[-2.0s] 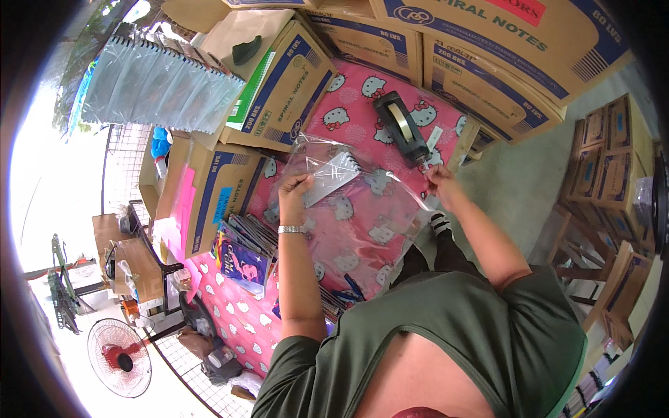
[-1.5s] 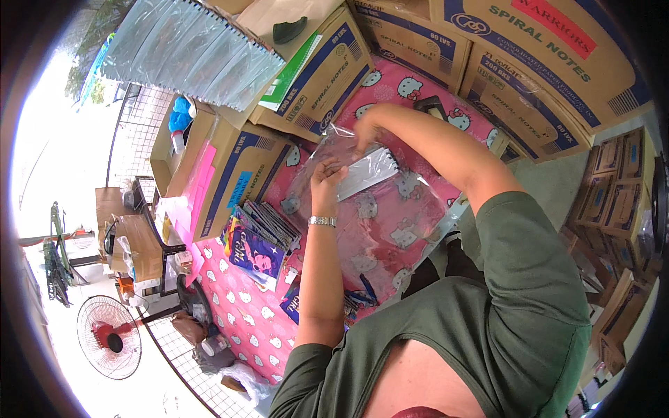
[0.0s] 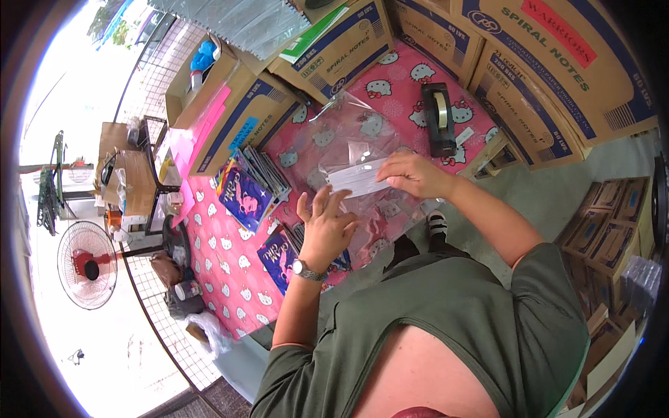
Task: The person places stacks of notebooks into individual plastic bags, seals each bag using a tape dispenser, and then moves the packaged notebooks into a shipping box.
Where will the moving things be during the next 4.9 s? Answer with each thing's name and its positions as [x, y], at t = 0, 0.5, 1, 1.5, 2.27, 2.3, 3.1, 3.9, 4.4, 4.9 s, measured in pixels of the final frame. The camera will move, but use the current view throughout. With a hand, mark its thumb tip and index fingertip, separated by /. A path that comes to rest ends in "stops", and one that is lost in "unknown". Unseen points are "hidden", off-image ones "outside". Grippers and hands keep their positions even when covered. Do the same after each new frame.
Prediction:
plastic-wrapped notebook bundle: [359, 180] [351, 180] [365, 174] [359, 177] [360, 178] [360, 182] [360, 176] [359, 177] [365, 179] [179, 10]
left hand: [358, 225]/[353, 218] [294, 181]/[302, 172] [368, 213]/[361, 183] [380, 225]/[368, 184] [328, 178]/[332, 148] [319, 169]/[326, 142] [350, 183]/[343, 178] [342, 168]/[343, 165] [321, 156]/[329, 149] [183, 81]/[142, 58]
right hand: [389, 186]/[384, 183] [372, 207]/[368, 194] [450, 134]/[454, 133] [406, 151]/[404, 154] [349, 162]/[350, 161] [349, 167]/[347, 162] [413, 132]/[412, 115] [412, 162]/[412, 164] [397, 153]/[387, 144] outside

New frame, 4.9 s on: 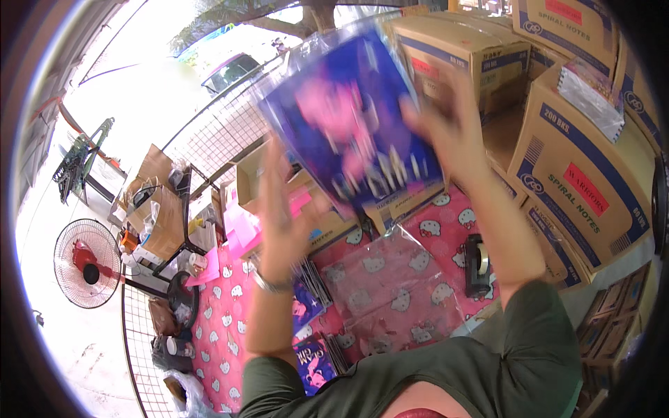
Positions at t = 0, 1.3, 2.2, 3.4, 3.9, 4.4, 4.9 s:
plastic-wrapped notebook bundle: [350, 120] [300, 49] [599, 321] hidden hidden hidden hidden
tall stack of wrapped notebook bundles: hidden [342, 118] [572, 348] hidden hidden hidden hidden
left hand: [335, 199]/[281, 137] [310, 144]/[329, 145] [501, 314]/[504, 315] [646, 268]/[641, 275] unknown
right hand: [403, 111]/[426, 66] [391, 109]/[362, 123] [577, 371]/[571, 344] unknown

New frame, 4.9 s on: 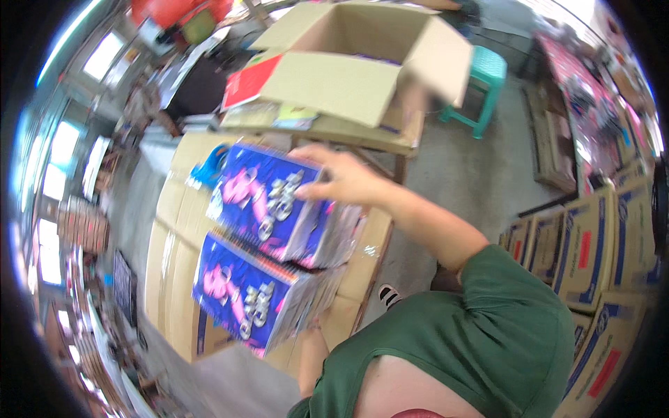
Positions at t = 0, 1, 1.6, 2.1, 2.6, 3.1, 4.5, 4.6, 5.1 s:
small stack of Glam Girl spiral notebooks: [610, 110] [610, 110] [610, 110] [605, 116] [610, 114] [610, 98] [594, 128] [579, 131] [600, 148]
left hand: [308, 280]/[315, 280] [453, 140]/[451, 148] [566, 71]/[566, 76] [608, 109]/[603, 115] [614, 110]/[612, 112] [608, 92]/[607, 108] [579, 128]/[584, 130] [574, 130]/[579, 135] [599, 138]/[603, 147]

